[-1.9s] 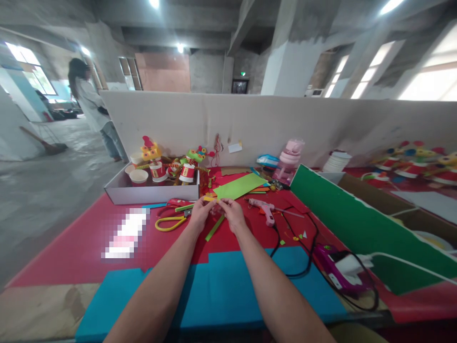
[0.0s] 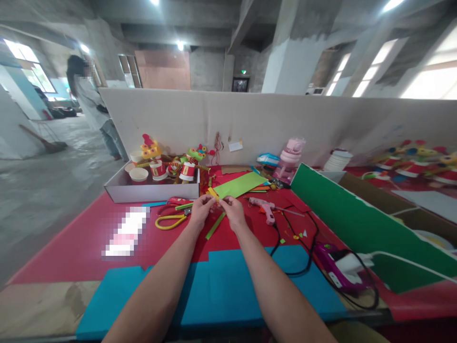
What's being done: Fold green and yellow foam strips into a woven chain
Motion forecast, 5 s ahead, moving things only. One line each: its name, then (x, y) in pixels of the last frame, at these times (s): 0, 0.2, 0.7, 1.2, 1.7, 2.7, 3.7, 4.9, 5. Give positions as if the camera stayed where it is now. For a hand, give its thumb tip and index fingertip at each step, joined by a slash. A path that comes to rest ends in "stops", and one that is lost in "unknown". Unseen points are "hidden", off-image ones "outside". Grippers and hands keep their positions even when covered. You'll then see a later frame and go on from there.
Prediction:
right hand: (218, 198)/(221, 202) (216, 200)/(220, 203) (215, 200)/(219, 205) (214, 201)/(218, 205) (215, 200)/(219, 204) (219, 197)/(220, 200) (215, 199)/(229, 189) unknown

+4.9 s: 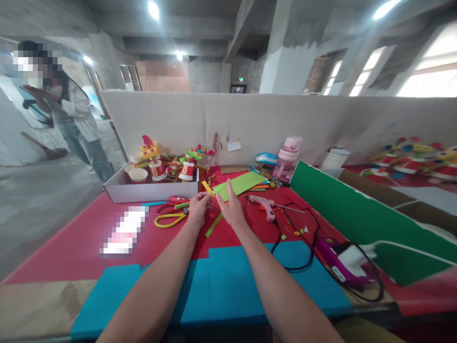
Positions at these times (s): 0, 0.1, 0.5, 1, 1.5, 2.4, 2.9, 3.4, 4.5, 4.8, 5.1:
joined yellow and green foam strips: (211, 191) (210, 192) (210, 191) (211, 191) (210, 191) (210, 191) (208, 191) (208, 190) (214, 192) (226, 190) (231, 188)
left hand: (213, 193)/(210, 197) (213, 193)/(210, 197) (214, 193)/(211, 197) (215, 194)/(212, 197) (214, 194)/(211, 197) (213, 193)/(210, 197) (212, 192)/(209, 196) (211, 192)/(209, 196) (218, 196)/(215, 198) (222, 197)/(217, 187) (224, 194)/(226, 191)

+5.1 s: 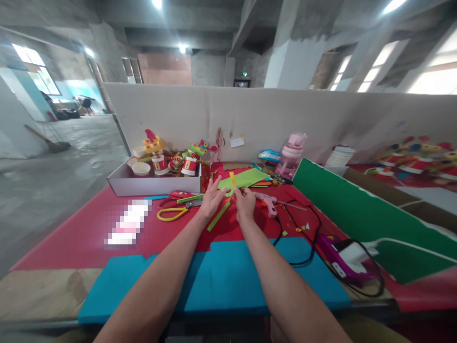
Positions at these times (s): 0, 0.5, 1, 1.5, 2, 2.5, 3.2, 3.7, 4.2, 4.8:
joined yellow and green foam strips: (233, 184) (236, 183) (236, 183) (237, 182) (238, 181) (238, 182) (237, 182) (223, 186) (213, 182) (206, 181)
left hand: (227, 190)/(228, 186) (224, 187)/(222, 174) (217, 184)/(223, 179) (229, 192)/(233, 189) (235, 198)/(229, 179) (235, 199)/(233, 185) (232, 196)/(232, 184) (226, 188)/(225, 191) (212, 184)/(213, 187) (206, 182)/(207, 184)
right hand: (236, 186)/(235, 190) (238, 186)/(237, 189) (238, 185)/(238, 189) (239, 185)/(239, 189) (241, 182)/(241, 189) (240, 183)/(240, 189) (240, 183)/(240, 189) (225, 188)/(224, 189) (219, 190)/(222, 185) (217, 192)/(219, 182)

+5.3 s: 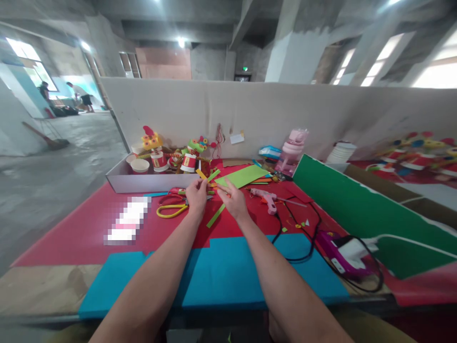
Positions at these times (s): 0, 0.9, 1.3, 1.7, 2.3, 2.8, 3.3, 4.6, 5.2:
joined yellow and green foam strips: (206, 178) (237, 179) (236, 179) (236, 179) (235, 180) (235, 180) (223, 182) (221, 183) (220, 184)
left hand: (206, 179)/(207, 182) (234, 194)/(227, 171) (229, 188)/(230, 175) (225, 185)/(230, 182) (231, 191)/(227, 178) (231, 192)/(230, 184) (223, 185)/(223, 186) stops
right hand: (217, 189)/(220, 178) (240, 179)/(240, 184) (239, 179)/(239, 184) (238, 179)/(238, 185) (237, 180)/(238, 185) (236, 181)/(238, 185) (224, 185)/(227, 189) (225, 188)/(227, 189) (223, 187)/(224, 186)

